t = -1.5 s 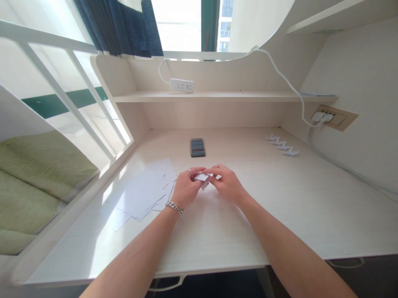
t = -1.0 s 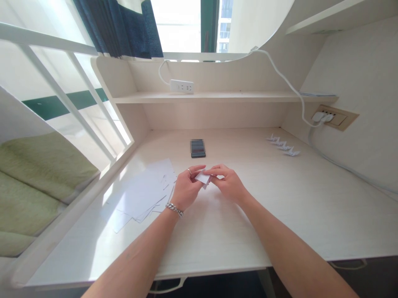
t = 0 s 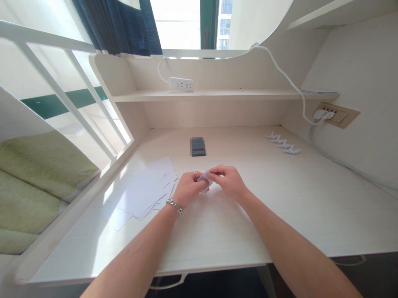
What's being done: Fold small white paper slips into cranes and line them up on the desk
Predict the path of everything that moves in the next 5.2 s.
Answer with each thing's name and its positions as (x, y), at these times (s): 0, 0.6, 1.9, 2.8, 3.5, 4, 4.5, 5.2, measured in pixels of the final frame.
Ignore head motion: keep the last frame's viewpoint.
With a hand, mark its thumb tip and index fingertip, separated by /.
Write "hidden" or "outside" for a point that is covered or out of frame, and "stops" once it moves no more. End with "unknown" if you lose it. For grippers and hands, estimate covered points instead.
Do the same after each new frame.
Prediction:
small folded white paper: (205, 179) (207, 181) (204, 177) (211, 173) (208, 173) (207, 174) (208, 174) (210, 170)
left hand: (209, 182)/(209, 185) (210, 185)/(210, 188) (208, 176)/(206, 172) (207, 171)/(211, 170) (208, 170)/(207, 172) (208, 170)/(205, 172) (208, 169)/(205, 171) (213, 177)/(208, 169)

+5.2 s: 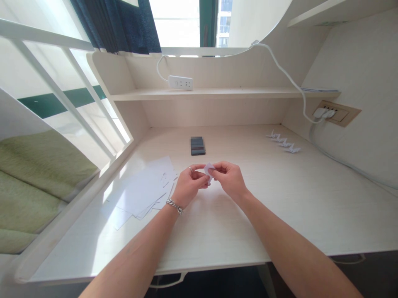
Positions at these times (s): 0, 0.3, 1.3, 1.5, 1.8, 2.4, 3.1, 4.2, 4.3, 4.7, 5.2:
small folded white paper: (209, 170) (209, 171) (206, 174) (205, 175) (207, 176) (208, 169) (207, 179) (210, 175) (210, 175) (208, 173) (207, 176)
left hand: (212, 176)/(207, 168) (211, 180)/(207, 167) (206, 172)/(204, 169) (205, 173)/(204, 170) (204, 174)/(204, 171) (208, 174)/(207, 174) (205, 175)/(204, 178) (208, 178)/(205, 183) stops
right hand: (208, 169)/(209, 170) (209, 168)/(209, 169) (209, 174)/(205, 171) (210, 174)/(206, 171) (209, 174)/(208, 172) (209, 174)/(212, 168) (208, 175)/(207, 180) stops

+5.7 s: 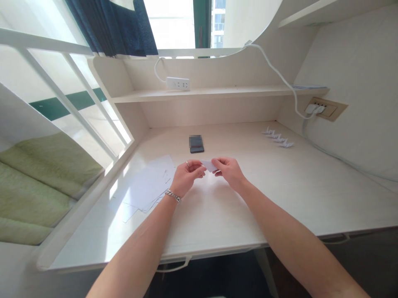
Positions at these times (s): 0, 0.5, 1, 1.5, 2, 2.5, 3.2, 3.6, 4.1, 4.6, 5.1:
small folded white paper: (209, 166) (206, 166) (205, 163) (206, 165) (206, 165) (204, 168) (207, 171) (207, 170) (208, 171) (209, 172) (210, 175)
right hand: (211, 160)/(210, 166) (208, 165)/(206, 159) (206, 165)/(207, 163) (206, 168)/(205, 166) (204, 171)/(205, 167) (206, 170)/(207, 169) (205, 165)/(208, 164) stops

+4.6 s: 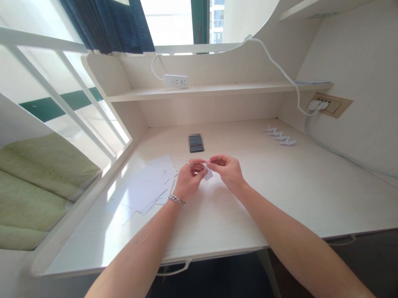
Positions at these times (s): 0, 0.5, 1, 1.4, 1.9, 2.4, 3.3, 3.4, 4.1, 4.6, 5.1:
small folded white paper: (208, 172) (209, 175) (208, 178) (204, 176) stops
left hand: (207, 171)/(205, 163) (210, 172)/(206, 169) (209, 171)/(207, 173) (205, 167)/(203, 169) (203, 166)/(201, 169) (202, 166)/(200, 168) (203, 168)/(201, 171) (203, 168)/(201, 172) (206, 170)/(203, 172) (201, 163)/(202, 170) (202, 165)/(202, 168)
right hand: (207, 164)/(211, 161) (206, 165)/(213, 164) (206, 165)/(208, 161) (202, 173)/(205, 174) (201, 175)/(205, 182) (202, 176)/(206, 182) (200, 176)/(205, 182) (201, 175)/(205, 182) (201, 176)/(207, 182) (200, 175)/(204, 183) (202, 170)/(203, 179)

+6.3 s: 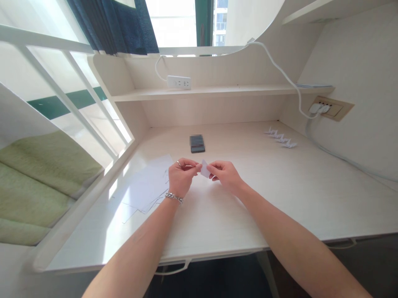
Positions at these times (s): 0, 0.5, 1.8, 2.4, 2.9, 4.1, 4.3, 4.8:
left hand: (203, 165)/(196, 167) (207, 168)/(202, 162) (203, 167)/(203, 167) (206, 168)/(201, 162) stops
right hand: (207, 167)/(206, 171) (209, 164)/(207, 158) (211, 172)/(207, 169) (203, 172)/(209, 172) (205, 168)/(207, 171) (206, 169)/(208, 174) stops

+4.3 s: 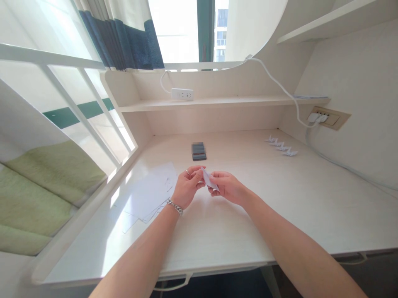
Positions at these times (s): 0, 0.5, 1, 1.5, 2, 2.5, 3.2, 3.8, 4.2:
left hand: (203, 171)/(204, 170) (206, 176)/(204, 172) (208, 178)/(203, 174) (211, 178)/(205, 177) (209, 178)/(203, 176) (209, 180)/(205, 174) (210, 177)/(208, 180) stops
right hand: (209, 178)/(211, 183) (208, 179)/(212, 184) (211, 175)/(209, 173) (207, 175)/(205, 178) (213, 169)/(211, 172) (210, 173)/(209, 173) (210, 177)/(209, 175) (211, 177)/(211, 183) (210, 174)/(210, 179)

